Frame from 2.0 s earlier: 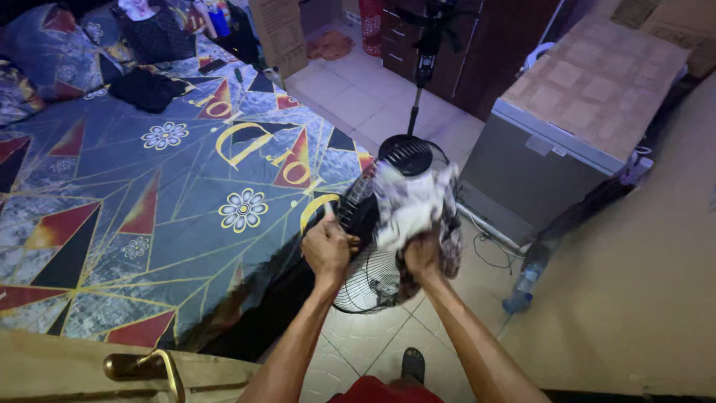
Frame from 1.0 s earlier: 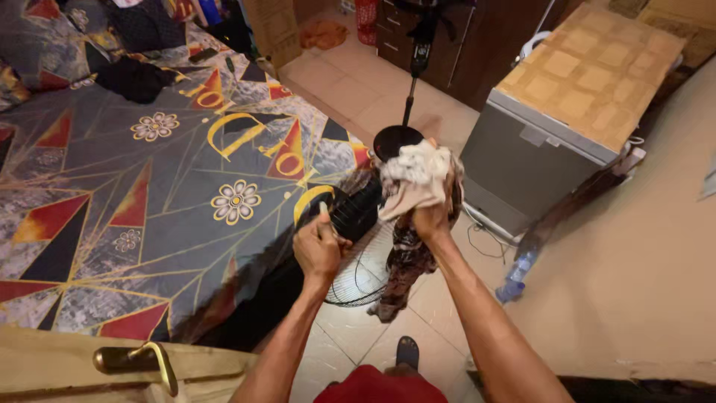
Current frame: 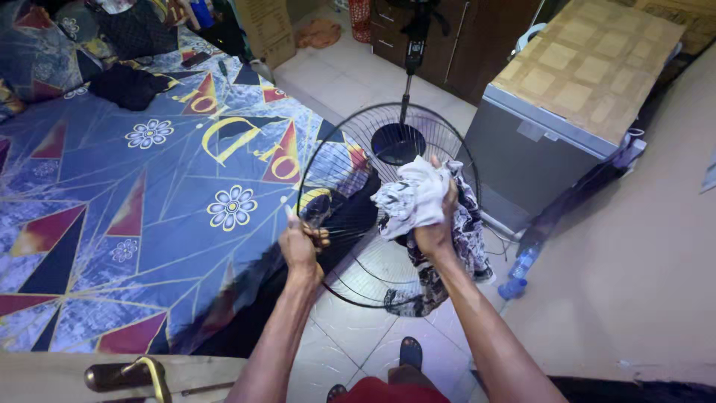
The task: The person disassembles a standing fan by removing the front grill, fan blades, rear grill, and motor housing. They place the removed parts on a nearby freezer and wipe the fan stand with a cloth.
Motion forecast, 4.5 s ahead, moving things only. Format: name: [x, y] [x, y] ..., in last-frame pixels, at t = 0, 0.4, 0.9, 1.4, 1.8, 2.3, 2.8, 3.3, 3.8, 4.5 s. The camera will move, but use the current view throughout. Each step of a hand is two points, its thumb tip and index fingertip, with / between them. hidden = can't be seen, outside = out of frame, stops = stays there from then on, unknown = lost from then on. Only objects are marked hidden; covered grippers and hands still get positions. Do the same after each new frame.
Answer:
round black wire front fan grill: [392, 207] [414, 166] [425, 118] [413, 53] [398, 8] outside outside outside outside outside
white and dark patterned cloth: [427, 208] [491, 188] [496, 97] [455, 46] outside outside outside outside outside outside
left hand: [285, 209]/[306, 230] [305, 188]/[327, 201] [372, 67]/[367, 80] [388, 8]/[382, 26] outside outside outside outside outside outside
right hand: [425, 192]/[438, 166] [512, 160]/[503, 155] [497, 73]/[490, 71] [453, 30]/[451, 33] outside outside outside outside outside outside

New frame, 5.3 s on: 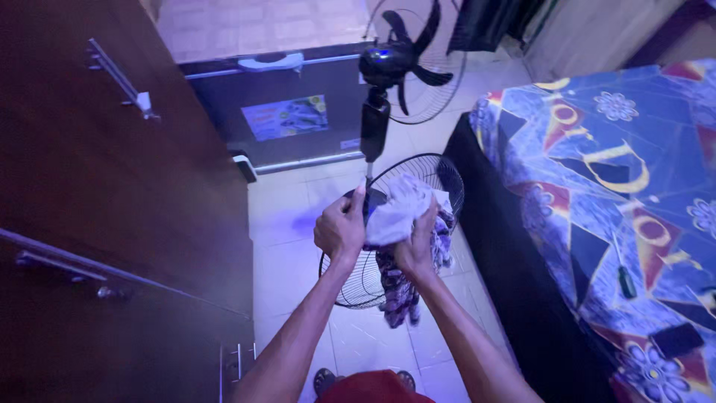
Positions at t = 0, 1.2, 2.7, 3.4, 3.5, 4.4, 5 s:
round black wire front fan grill: [389, 233] [362, 311] [377, 252] [388, 242] [390, 236] [389, 230] [384, 221]
white and dark patterned cloth: [407, 224] [394, 298] [501, 249] [501, 247] [496, 240] [510, 216] [519, 216]
left hand: [362, 190]/[355, 212] [324, 260]/[316, 287] [393, 199]/[392, 202] [388, 168]/[374, 186] [405, 166]/[387, 187] [392, 166]/[381, 169] [347, 146]/[338, 162]
right hand: [394, 217]/[409, 191] [365, 294]/[392, 278] [437, 214]/[435, 204] [441, 204]/[442, 197] [433, 204]/[436, 192] [486, 184]/[473, 183] [491, 194]/[481, 194]

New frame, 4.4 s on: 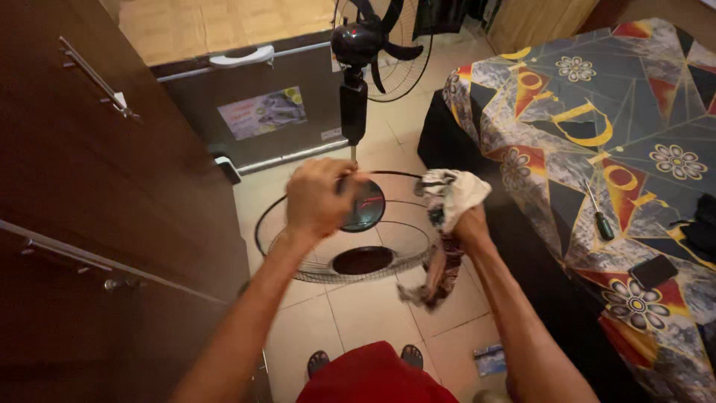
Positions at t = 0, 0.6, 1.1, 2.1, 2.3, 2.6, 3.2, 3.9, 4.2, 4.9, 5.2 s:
round black wire front fan grill: [358, 235] [352, 226] [377, 224] [373, 219] [385, 232] [427, 235] [424, 229] [464, 173] [425, 134] [349, 60] [348, 60]
white and dark patterned cloth: [447, 213] [455, 213] [449, 236] [528, 179] [539, 163] [558, 140] [522, 157] outside stops
black standing fan: [354, 90] [354, 90] [354, 90] [354, 90] [354, 90] [354, 90] [354, 90] [354, 90] [297, 92] [273, 79] [284, 80]
left hand: [350, 172]/[342, 175] [306, 155]/[300, 171] [296, 204]/[304, 199] [309, 244]/[301, 211] [319, 245]/[315, 211] [365, 245]/[363, 209] [370, 247]/[362, 209] [310, 163]/[295, 162] [311, 171]/[279, 173] [301, 134]/[297, 138] [307, 122]/[295, 119]
right hand: [453, 182]/[441, 182] [458, 191]/[450, 191] [443, 230]/[444, 225] [534, 194]/[537, 195] [555, 190]/[556, 182] [586, 161]/[585, 136] [517, 147]/[521, 134] [526, 166]/[512, 174] [505, 167]/[486, 171] [405, 106]/[393, 109] [397, 114]/[385, 114]

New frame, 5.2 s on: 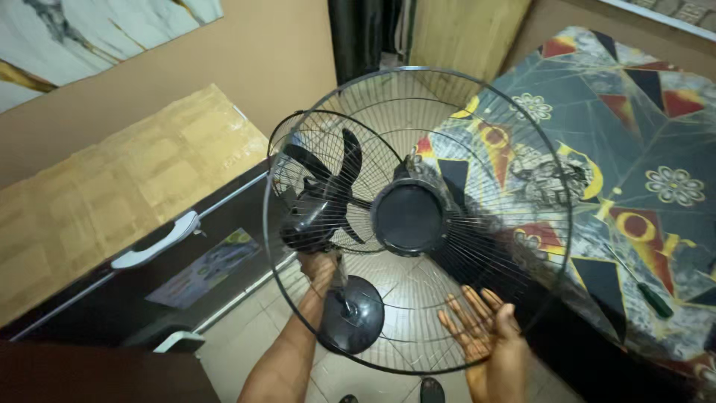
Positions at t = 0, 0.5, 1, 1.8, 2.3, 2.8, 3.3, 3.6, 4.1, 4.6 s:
round black wire front fan grill: [413, 218] [474, 236] [483, 252] [428, 323] outside outside [289, 353] [286, 350] [280, 342] [278, 339]
black standing fan: [319, 241] [332, 251] [323, 255] [234, 352] stops
left hand: [333, 253]/[317, 250] [324, 264]/[325, 251] [308, 263]/[316, 246] outside/[171, 300] outside outside outside/[161, 386] outside/[157, 384] [138, 397]/[170, 368] [131, 402]/[169, 366]
right hand: [512, 308]/[483, 295] [571, 349]/[538, 329] [590, 372]/[553, 351] [589, 377]/[544, 372] outside [495, 329]/[452, 330] [389, 279]/[376, 280] [380, 274]/[359, 270] [379, 274]/[357, 271] [377, 274]/[355, 276]

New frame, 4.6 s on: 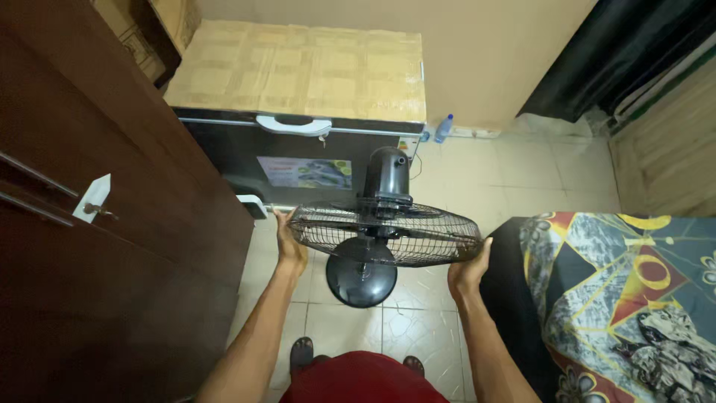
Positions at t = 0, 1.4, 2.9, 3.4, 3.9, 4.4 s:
round black wire front fan grill: [385, 238] [390, 214] [393, 199] [396, 200] [399, 192] [402, 187]
left hand: [275, 213]/[303, 207] [282, 193]/[300, 189] [283, 175]/[305, 194] [287, 179]/[300, 206] [293, 171]/[302, 206] [300, 155]/[304, 186]
right hand: [490, 241]/[469, 231] [499, 198]/[479, 201] [496, 188]/[484, 191] [495, 191]/[487, 190] [495, 185]/[490, 188] [499, 185]/[493, 189]

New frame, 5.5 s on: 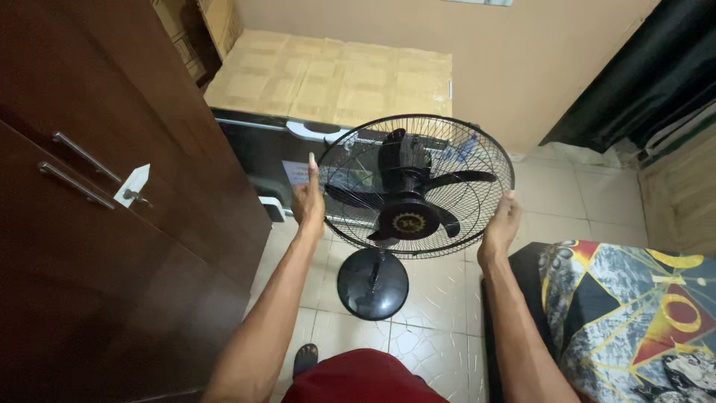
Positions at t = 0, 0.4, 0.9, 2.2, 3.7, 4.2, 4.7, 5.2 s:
round black wire front fan grill: [413, 196] [404, 203] [402, 220] [416, 230] [399, 214] [400, 210] [402, 212] [400, 218]
left hand: [312, 163]/[316, 197] [301, 196]/[320, 201] [298, 234]/[323, 238] [327, 200]/[319, 208] [313, 208]/[307, 208] [327, 214]/[309, 210] [348, 232]/[310, 211] [345, 238]/[306, 216]
right hand: [508, 195]/[501, 198] [496, 184]/[513, 201] [475, 200]/[498, 206] [518, 224]/[556, 215] [473, 224]/[506, 210] [470, 216]/[500, 201] [470, 224]/[499, 199] [466, 233]/[493, 205]

